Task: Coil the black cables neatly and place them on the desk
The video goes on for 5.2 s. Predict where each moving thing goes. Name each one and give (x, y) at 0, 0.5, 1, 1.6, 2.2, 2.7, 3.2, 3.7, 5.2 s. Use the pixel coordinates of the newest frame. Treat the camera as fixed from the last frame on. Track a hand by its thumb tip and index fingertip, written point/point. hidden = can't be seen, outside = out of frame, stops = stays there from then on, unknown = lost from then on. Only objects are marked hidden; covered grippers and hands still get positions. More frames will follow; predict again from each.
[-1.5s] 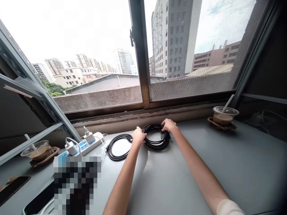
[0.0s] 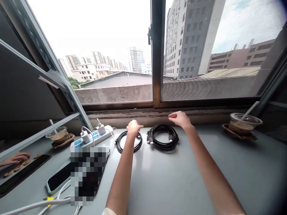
black cable: (128, 142) (127, 142) (131, 135) (139, 119) (147, 123) (157, 126) (151, 123) (166, 115) (177, 128)
left hand: (144, 127)/(142, 129) (144, 141)/(141, 134) unknown
right hand: (170, 119)/(169, 117) (176, 107)/(174, 104) (164, 113)/(162, 112) (146, 128)/(147, 127) (183, 100)/(172, 100) (167, 105)/(158, 101) (154, 147)/(154, 124) (216, 83)/(199, 89) (179, 110)/(177, 98)

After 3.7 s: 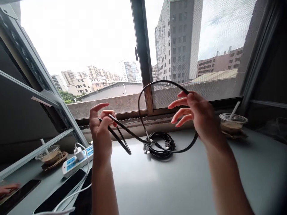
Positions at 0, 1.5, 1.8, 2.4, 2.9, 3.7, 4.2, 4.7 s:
black cable: (152, 125) (159, 139) (167, 131) (155, 130) (167, 127) (157, 110) (155, 119) (155, 120)
left hand: (113, 120)/(109, 105) (155, 125)/(150, 105) (162, 126)/(150, 103) (138, 111)/(134, 131) (149, 121)/(150, 132) (146, 112)/(148, 117) (138, 114)/(140, 114) (148, 116)/(146, 117)
right hand: (188, 95)/(178, 100) (166, 119)/(163, 107) (175, 110)/(174, 100) (165, 114)/(165, 97) (167, 115)/(163, 99) (180, 97)/(178, 91) (171, 105)/(170, 90) (164, 109)/(171, 86)

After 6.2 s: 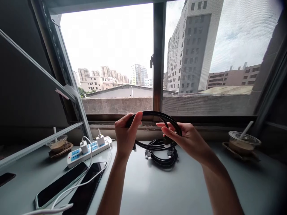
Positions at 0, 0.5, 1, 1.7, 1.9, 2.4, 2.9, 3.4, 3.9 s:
black cable: (154, 130) (154, 132) (159, 129) (167, 132) (165, 140) (164, 148) (164, 150) stops
left hand: (142, 113)/(138, 126) (142, 110)/(138, 124) (146, 111)/(146, 122) (155, 129)/(154, 132) (155, 136)/(153, 138) (152, 144)/(151, 141) (160, 147)/(157, 136) (161, 150)/(158, 138) (145, 138)/(146, 140)
right hand: (163, 128)/(159, 131) (159, 129)/(160, 110) (168, 117)/(164, 107) (174, 122)/(173, 115) (174, 135)/(170, 128) (168, 141)/(169, 139) (166, 142)/(167, 135) (166, 146)/(165, 136) (175, 141)/(177, 141)

